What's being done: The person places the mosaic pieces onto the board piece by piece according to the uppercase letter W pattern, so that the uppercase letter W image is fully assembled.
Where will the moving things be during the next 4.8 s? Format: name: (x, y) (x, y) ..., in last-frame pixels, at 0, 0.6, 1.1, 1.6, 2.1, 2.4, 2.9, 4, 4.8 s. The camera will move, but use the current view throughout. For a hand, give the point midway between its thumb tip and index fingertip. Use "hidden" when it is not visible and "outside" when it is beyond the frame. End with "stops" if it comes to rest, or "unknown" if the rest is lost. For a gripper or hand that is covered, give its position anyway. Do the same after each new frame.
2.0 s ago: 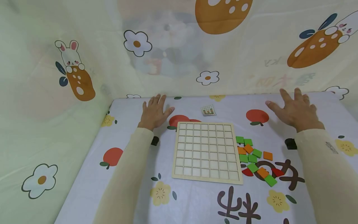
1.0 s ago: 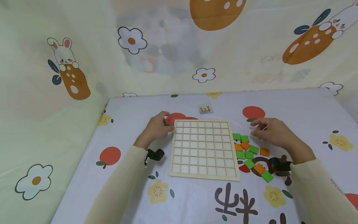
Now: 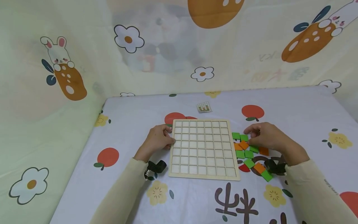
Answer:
green square tile: (244, 138) (244, 137) (243, 134) (242, 133) (242, 133) (242, 132) (226, 136) (218, 137) (218, 138)
right hand: (248, 138) (248, 138) (245, 132) (243, 133) (245, 134) (244, 133) (229, 136) (222, 138) (222, 138)

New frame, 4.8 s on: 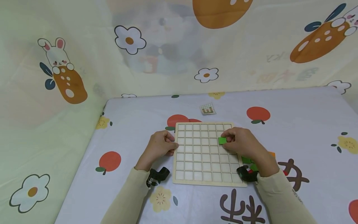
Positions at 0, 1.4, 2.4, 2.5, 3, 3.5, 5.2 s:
orange square tile: (249, 149) (249, 149) (249, 149) (249, 149) (249, 149) (246, 147) (238, 146)
right hand: (226, 141) (226, 141) (238, 137) (243, 138) (251, 147) (249, 148) (240, 148)

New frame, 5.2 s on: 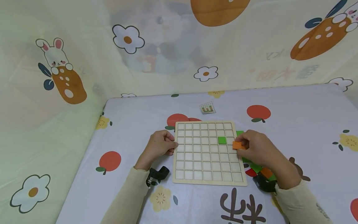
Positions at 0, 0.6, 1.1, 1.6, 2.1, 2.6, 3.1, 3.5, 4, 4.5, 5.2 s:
orange square tile: (238, 145) (230, 146) (226, 147) (225, 148) stops
right hand: (240, 147) (234, 148) (232, 148) stops

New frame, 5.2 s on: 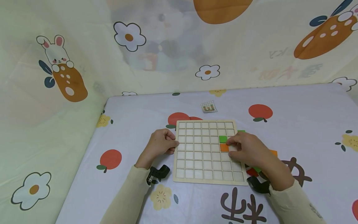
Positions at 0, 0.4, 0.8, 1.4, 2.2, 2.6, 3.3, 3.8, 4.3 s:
right hand: (232, 148) (244, 147) (250, 144) (247, 134) (247, 135) (246, 135) (246, 137) stops

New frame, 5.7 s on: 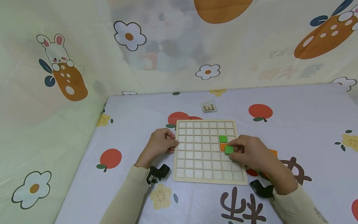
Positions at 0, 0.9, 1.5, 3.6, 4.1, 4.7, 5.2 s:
right hand: (233, 151) (230, 154) (230, 154) (230, 154) (230, 154) (239, 153) (261, 155)

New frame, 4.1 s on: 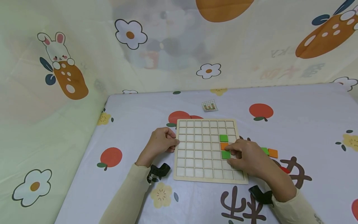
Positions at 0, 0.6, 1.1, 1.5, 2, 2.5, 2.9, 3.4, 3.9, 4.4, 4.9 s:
red mosaic tile: (286, 170) (286, 170) (286, 170) (286, 170) (286, 170) (284, 170) (281, 169) (277, 168) (279, 169) (277, 169) (277, 167)
right hand: (231, 154) (239, 152) (262, 155) (269, 162) (282, 169) (284, 170) (282, 168) (278, 163) (278, 169) stops

